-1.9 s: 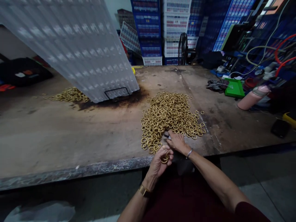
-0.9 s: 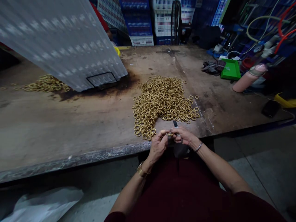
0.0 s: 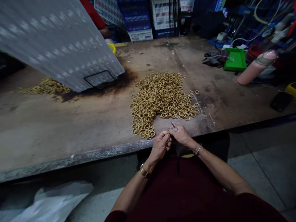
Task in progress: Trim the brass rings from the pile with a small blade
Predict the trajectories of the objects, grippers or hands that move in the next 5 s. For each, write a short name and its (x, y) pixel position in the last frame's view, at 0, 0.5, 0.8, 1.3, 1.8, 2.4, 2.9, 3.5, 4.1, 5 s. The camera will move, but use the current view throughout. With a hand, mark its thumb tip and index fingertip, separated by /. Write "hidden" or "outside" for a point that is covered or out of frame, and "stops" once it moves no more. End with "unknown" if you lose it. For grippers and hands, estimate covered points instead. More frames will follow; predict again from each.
small blade with grey handle: (174, 127) (175, 133) (174, 135) (190, 120) (185, 118) (182, 121) (180, 123) (179, 125) (174, 133) (174, 121)
left hand: (170, 133)/(169, 136) (171, 132)/(171, 136) (172, 133)/(171, 138) (172, 133)/(172, 137) (168, 132)/(170, 134) (172, 130)/(171, 127) (172, 131)/(172, 132) (171, 131)/(172, 133) (169, 130)/(169, 135) (166, 133)/(166, 136)
right hand: (169, 130)/(171, 133) (176, 135)/(174, 136) (177, 136)/(174, 136) (190, 122)/(188, 119) (186, 120)/(186, 118) (176, 127)/(177, 126) (174, 127)/(175, 128) (172, 127)/(173, 130) (175, 134)/(173, 135) (174, 123)/(175, 120)

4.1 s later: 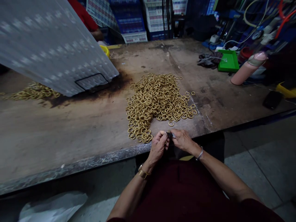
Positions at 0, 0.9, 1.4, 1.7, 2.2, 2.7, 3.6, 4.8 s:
small blade with grey handle: (172, 135) (172, 123) (172, 125) (173, 125) (173, 128) (174, 126) (165, 120) (175, 122)
handful of brass rings: (164, 145) (162, 147) (160, 144) (158, 139) (159, 139) (161, 144) (156, 147) (158, 139)
left hand: (167, 133)/(167, 137) (164, 136)/(164, 139) (162, 133)/(162, 137) (166, 134)/(165, 130) (166, 134)/(166, 135) (164, 134)/(163, 136) (159, 136)/(158, 140) (161, 129)/(161, 128)
right hand: (173, 137)/(170, 138) (171, 125)/(172, 122) (172, 127)/(171, 126) (168, 131)/(170, 131) (167, 132)/(170, 134) (169, 130)/(169, 133) (167, 124)/(164, 119) (170, 124)/(170, 126)

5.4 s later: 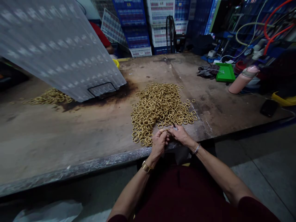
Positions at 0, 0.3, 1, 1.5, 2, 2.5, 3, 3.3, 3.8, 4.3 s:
small blade with grey handle: (175, 127) (176, 126) (175, 127) (175, 128) (173, 134) (175, 128) (175, 129) (174, 131) (174, 130) (172, 137)
left hand: (168, 131)/(168, 131) (169, 131)/(168, 131) (168, 133)/(168, 134) (169, 134)/(168, 136) (167, 133)/(167, 135) (166, 134)/(166, 135) (166, 135)/(164, 137) (167, 136)/(166, 136) (168, 136)/(168, 138) (166, 135)/(165, 137)
right hand: (168, 129)/(171, 131) (170, 128)/(172, 130) (169, 130)/(170, 131) (170, 131)/(170, 132) (172, 135)/(170, 137) (171, 130)/(171, 133) (168, 132)/(169, 134) (168, 133)/(170, 136) (168, 132)/(170, 136) (171, 139)/(170, 141)

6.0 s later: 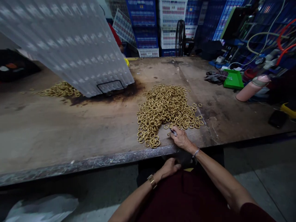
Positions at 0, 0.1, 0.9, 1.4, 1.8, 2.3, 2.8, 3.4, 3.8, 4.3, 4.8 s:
small blade with grey handle: (174, 132) (176, 134) (182, 138) (180, 142) (177, 139) (153, 146) (176, 129) (163, 132) (173, 134) (176, 135) (177, 137)
handful of brass rings: hidden hidden hidden hidden hidden hidden (150, 156) (147, 150) hidden hidden hidden
brass ring: (169, 135) (171, 136) (176, 140) (175, 142) (175, 145) (154, 161) hidden hidden hidden hidden hidden
brass ring: hidden hidden hidden hidden hidden hidden hidden hidden (165, 136) (169, 142) (168, 141)
left hand: (182, 163)/(181, 163) (184, 166)/(183, 167) (178, 141)/(176, 142) (175, 142)/(173, 143) (175, 145)/(173, 147) (153, 160)/(153, 161) (151, 148)/(151, 153) (149, 142)/(149, 140) (161, 139)/(160, 135) (169, 143)/(169, 142) (167, 141)/(166, 144)
right hand: (171, 133)/(170, 132) (173, 135)/(172, 135) (177, 139)/(178, 141) (178, 143)/(176, 145) (181, 143)/(177, 141) (153, 148)/(151, 140) (175, 132)/(175, 128) (166, 134)/(165, 130) (167, 135)/(167, 136) (169, 138)/(171, 141) (171, 138)/(171, 141)

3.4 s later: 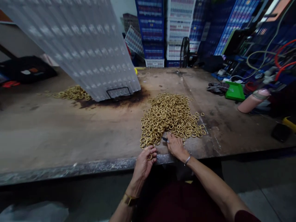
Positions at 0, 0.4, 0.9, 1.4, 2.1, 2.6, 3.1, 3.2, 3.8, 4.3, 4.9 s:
small blade with grey handle: (166, 139) (176, 141) (179, 143) (179, 145) (172, 152) (169, 137) (167, 135) (168, 137) (178, 139) (178, 142) (180, 146)
handful of brass rings: (149, 157) hidden hidden hidden hidden (161, 162) (159, 159) (159, 158) hidden hidden hidden
brass ring: hidden (168, 143) (171, 149) (171, 148) (168, 151) hidden hidden hidden hidden hidden hidden
brass ring: hidden hidden hidden hidden hidden hidden hidden hidden (171, 144) (171, 147) (174, 150)
left hand: (152, 148)/(152, 146) (164, 146)/(163, 142) (172, 150)/(172, 150) (170, 149)/(168, 152) (168, 151)/(167, 155) (165, 153)/(162, 157) (160, 149)/(160, 154) (162, 148)/(162, 151) (170, 144)/(169, 145) (173, 148)/(172, 151) (173, 151)/(171, 154)
right hand: (169, 142)/(167, 137) (170, 143)/(170, 144) (171, 145)/(173, 149) (174, 146)/(173, 149) (173, 154)/(169, 154) (172, 139)/(170, 136) (172, 136)/(170, 135) (173, 137)/(170, 135) (172, 143)/(173, 143) (172, 145)/(174, 147) (175, 147)/(174, 150)

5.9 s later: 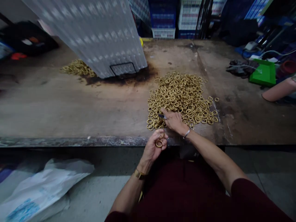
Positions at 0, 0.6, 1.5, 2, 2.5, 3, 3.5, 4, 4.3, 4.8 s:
small blade with grey handle: (162, 117) (170, 116) (190, 124) (189, 126) (182, 133) (181, 124) (176, 120) (193, 120) (195, 122) (188, 125)
handful of brass rings: (159, 143) (160, 139) hidden hidden hidden (173, 142) (167, 139) hidden hidden hidden
brass ring: hidden hidden hidden hidden hidden hidden hidden (186, 122) (185, 124) (181, 125)
left hand: (161, 134)/(162, 132) (163, 130)/(162, 132) (182, 127)/(181, 128) (183, 131)/(181, 133) (181, 131)/(178, 133) (177, 134)/(175, 138) (169, 130)/(170, 136) (180, 124)/(178, 122) (179, 123)/(177, 120) (182, 126)/(181, 126)
right hand: (165, 118)/(161, 110) (172, 118)/(171, 117) (182, 125)/(184, 127) (182, 127)/(182, 131) (182, 135)/(180, 135) (182, 127)/(180, 125) (180, 122)/(178, 122) (185, 121)/(186, 123) (187, 125)/(187, 126) (181, 126)/(184, 128)

